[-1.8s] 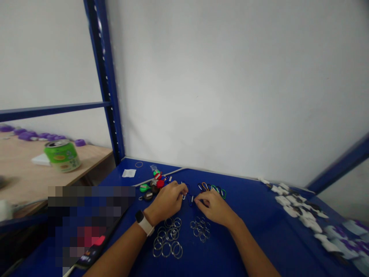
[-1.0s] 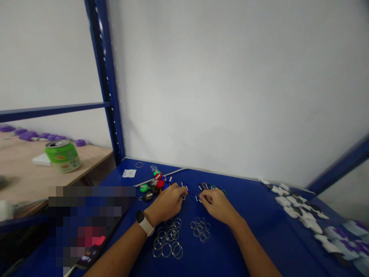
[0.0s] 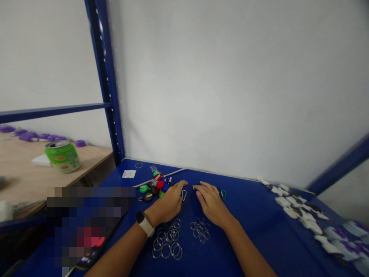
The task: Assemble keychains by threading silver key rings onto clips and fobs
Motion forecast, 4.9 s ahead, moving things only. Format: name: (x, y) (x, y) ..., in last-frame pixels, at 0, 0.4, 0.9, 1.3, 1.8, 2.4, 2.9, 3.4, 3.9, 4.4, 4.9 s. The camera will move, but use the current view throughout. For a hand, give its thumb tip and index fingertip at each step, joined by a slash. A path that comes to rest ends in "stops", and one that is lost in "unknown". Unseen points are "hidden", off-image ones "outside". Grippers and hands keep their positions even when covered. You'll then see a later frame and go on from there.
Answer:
silver carabiner clip: (184, 195) (185, 196) (189, 199) (191, 199) stops
left hand: (178, 196)/(189, 184) (179, 197)/(191, 182) (182, 199)/(193, 189) (179, 192)/(189, 185) (179, 193)/(189, 192) (180, 194)/(187, 195) stops
right hand: (198, 193)/(192, 187) (192, 197)/(186, 189) (196, 195)/(190, 189) (192, 200)/(189, 197) (208, 188)/(205, 188) (212, 188)/(211, 192) (212, 189)/(211, 194) stops

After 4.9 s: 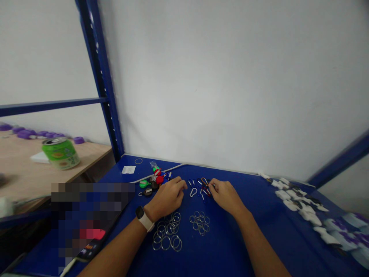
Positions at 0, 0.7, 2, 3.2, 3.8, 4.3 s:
left hand: (180, 190)/(187, 191) (180, 190)/(187, 191) (180, 190)/(187, 192) (180, 191)/(187, 192) (180, 189)/(188, 190) (172, 178)/(170, 167)

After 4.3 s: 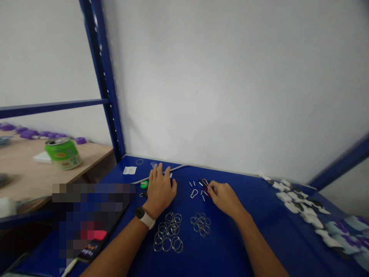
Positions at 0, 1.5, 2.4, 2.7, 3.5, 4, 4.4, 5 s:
black round badge reel: hidden (181, 185) (189, 194) (189, 191) stops
left hand: (173, 179)/(171, 168) (181, 195)/(180, 178) (186, 199)/(190, 190) (188, 196)/(191, 190) (189, 197)/(193, 188) stops
right hand: (209, 186)/(209, 193) (209, 187)/(209, 194) (209, 186)/(208, 193) (209, 187)/(208, 193) (207, 187)/(207, 193) (197, 193)/(197, 196) stops

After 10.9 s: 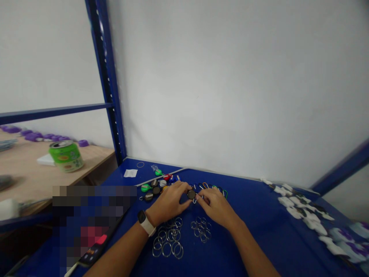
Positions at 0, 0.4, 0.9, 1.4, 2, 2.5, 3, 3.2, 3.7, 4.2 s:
left hand: (191, 199)/(192, 194) (191, 199)/(192, 193) (188, 199)/(191, 193) (187, 201)/(195, 195) (188, 200)/(195, 193) (191, 197)/(195, 193) (191, 197)/(193, 194) (190, 196)/(192, 196) (188, 194)/(185, 199) (193, 199)/(193, 204)
right hand: (197, 195)/(199, 201) (197, 195)/(200, 202) (196, 196)/(200, 203) (196, 193)/(192, 193) (197, 195)/(193, 192) (197, 194)/(194, 194) (196, 195)/(193, 199) (195, 194)/(193, 200) (218, 183)/(215, 186) (215, 188)/(212, 195)

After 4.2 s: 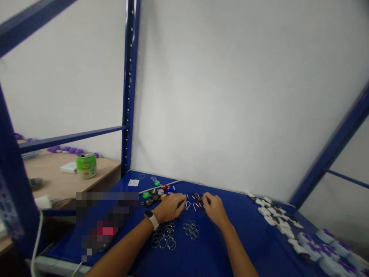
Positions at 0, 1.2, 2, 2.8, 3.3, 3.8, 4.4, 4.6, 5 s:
black round badge reel: (182, 202) (166, 262) (160, 264) (158, 262) (163, 259) (163, 265) (164, 266) (162, 266) (162, 268)
left hand: (186, 202)/(185, 207) (172, 266)/(173, 268) (169, 264)/(169, 270) (169, 262)/(169, 268) (171, 267)/(174, 268) (170, 267)/(173, 270) (171, 267)/(173, 269) (170, 267)/(172, 270) (167, 269)/(171, 274)
right hand: (203, 195)/(202, 202) (177, 262)/(175, 276) (182, 256)/(180, 267) (182, 255)/(179, 265) (176, 260)/(173, 256) (176, 264)/(175, 269) (178, 265)/(179, 272) (180, 262)/(181, 269) (179, 262)/(181, 269)

